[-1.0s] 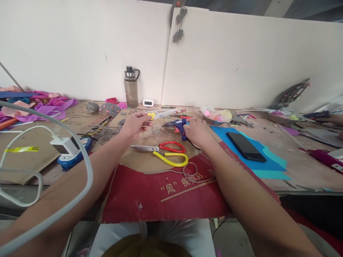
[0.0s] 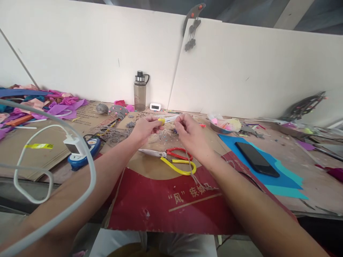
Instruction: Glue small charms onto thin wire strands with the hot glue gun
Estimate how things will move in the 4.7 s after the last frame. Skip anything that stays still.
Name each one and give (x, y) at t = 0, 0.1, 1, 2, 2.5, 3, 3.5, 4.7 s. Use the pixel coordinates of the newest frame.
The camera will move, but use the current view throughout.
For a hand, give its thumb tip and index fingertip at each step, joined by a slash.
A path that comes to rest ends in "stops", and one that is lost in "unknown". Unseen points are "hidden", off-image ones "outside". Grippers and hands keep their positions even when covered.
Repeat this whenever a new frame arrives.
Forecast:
small yellow charm: (161, 121) (163, 122) (170, 127) (171, 127) (172, 128) (172, 130) stops
left hand: (165, 121)/(162, 122) (166, 123)/(163, 123) (175, 128)/(171, 128) (177, 129)/(173, 129) (179, 131)/(176, 131) (175, 129)/(173, 131) (174, 130)/(172, 131) (177, 130)/(176, 132)

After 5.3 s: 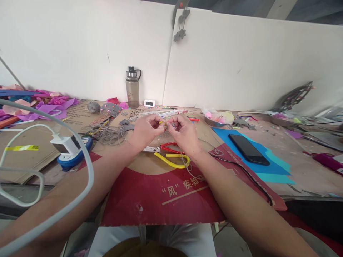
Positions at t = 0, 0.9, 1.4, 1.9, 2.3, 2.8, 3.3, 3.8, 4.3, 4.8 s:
blue hot glue gun: hidden hidden hidden hidden hidden hidden (180, 129) (181, 125) (179, 104) (176, 107)
small yellow charm: (162, 123) (164, 123) (165, 124) (164, 124) (165, 126) (164, 122) (153, 108) (153, 110) (149, 106) (147, 106)
thin gray-brown strand: (185, 161) (185, 162) (185, 162) (185, 162) (187, 162) (186, 162) (176, 151) (169, 149) (163, 142) (160, 141)
left hand: (164, 126)/(164, 126) (164, 125)/(163, 125) (169, 122)/(167, 125) (168, 123)/(165, 124) (170, 122)/(168, 123) (166, 121)/(164, 122) (153, 107)/(151, 108) (153, 107)/(152, 109) (147, 105)/(147, 106) (147, 103)/(146, 105)
right hand: (169, 124)/(168, 124) (169, 123)/(169, 124) (170, 123)/(169, 124) (169, 123)/(170, 125) (170, 122)/(169, 123) (170, 123)/(170, 126) (182, 113)/(177, 122) (178, 129)/(183, 132) (176, 120)/(177, 110) (173, 121)/(175, 109)

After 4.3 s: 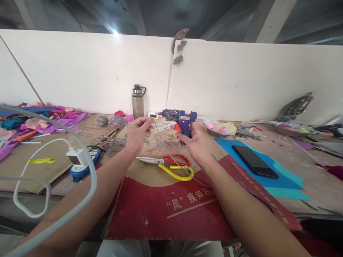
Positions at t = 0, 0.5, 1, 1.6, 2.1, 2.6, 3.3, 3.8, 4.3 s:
blue hot glue gun: (181, 119) (179, 121) (177, 123) (177, 123) (177, 123) (177, 124) (177, 124) (177, 125) (181, 121)

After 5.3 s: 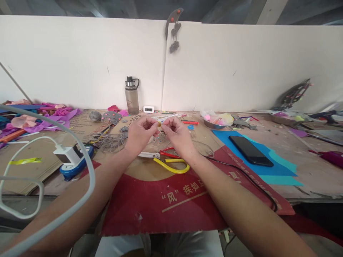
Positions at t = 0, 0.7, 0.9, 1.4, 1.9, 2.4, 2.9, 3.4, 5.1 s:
small yellow charm: (160, 125) (161, 126) (161, 127) (161, 127) (163, 128) (161, 128) (161, 128) (164, 128) (149, 116)
thin gray-brown strand: (174, 158) (175, 159) (175, 159) (176, 159) (173, 158) (167, 159) (164, 157) (162, 158) (146, 150)
left hand: (159, 124)/(157, 125) (162, 123)/(160, 125) (161, 124)/(159, 125) (162, 125)/(160, 127) (163, 125)/(163, 128) (163, 126)/(161, 128) (162, 125)/(160, 127) (165, 127)/(163, 126) (147, 114)/(147, 116)
right hand: (162, 125)/(165, 126) (165, 125)/(164, 128) (164, 125)/(164, 129) (164, 126)/(166, 131) (166, 126)/(166, 128) (166, 128)/(166, 127) (166, 127)/(168, 128) (167, 127)/(168, 130) (181, 130)/(182, 130)

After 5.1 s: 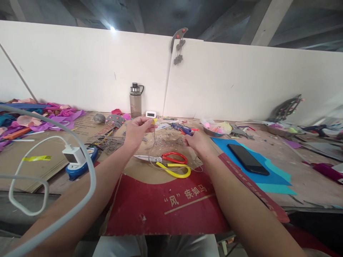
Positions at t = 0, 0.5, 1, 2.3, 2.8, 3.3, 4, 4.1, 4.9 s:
blue hot glue gun: (184, 129) (183, 117) (176, 120) (174, 123) (176, 122) (177, 121) (180, 132) (179, 133) hidden
small yellow charm: (155, 121) (151, 118) (151, 117) (151, 117) (152, 116) (152, 116) (157, 122) (157, 122) (164, 128)
thin gray-brown strand: (151, 153) (149, 152) (150, 153) (149, 153) (149, 152) (150, 152) (149, 153) (150, 153) (158, 161)
left hand: (153, 119)/(153, 121) (150, 117)/(149, 118) (150, 116)/(149, 118) (150, 116)/(150, 118) (151, 116)/(150, 118) (151, 116)/(150, 118) (155, 122)/(154, 122) (155, 123)/(155, 123) (165, 126)/(161, 127)
right hand: (183, 135)/(184, 136) (179, 129)/(180, 125) (174, 133)/(173, 121) (172, 134)/(172, 122) (173, 133)/(174, 120) (174, 133)/(174, 120) (176, 135)/(185, 135) (178, 132)/(186, 133) (170, 127)/(170, 130)

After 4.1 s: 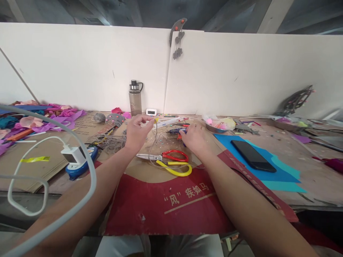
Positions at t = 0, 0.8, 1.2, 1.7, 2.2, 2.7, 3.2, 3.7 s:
small yellow charm: (156, 120) (163, 126) (163, 127) (166, 129) (166, 132) stops
thin gray-brown strand: (149, 151) (157, 160) (158, 159) (162, 159) (160, 160) (161, 158) stops
left hand: (153, 121)/(153, 121) (163, 123)/(159, 125) (164, 124)/(161, 126) (164, 123)/(165, 126) (168, 128)/(167, 132) (167, 133)/(167, 136) (166, 131)/(165, 131) (166, 133)/(167, 133)
right hand: (178, 129)/(187, 130) (169, 124)/(169, 128) (169, 124)/(167, 127) (170, 125)/(171, 129) (170, 128)/(171, 130) (169, 132)/(170, 135) (171, 130)/(170, 131) (172, 129)/(171, 131)

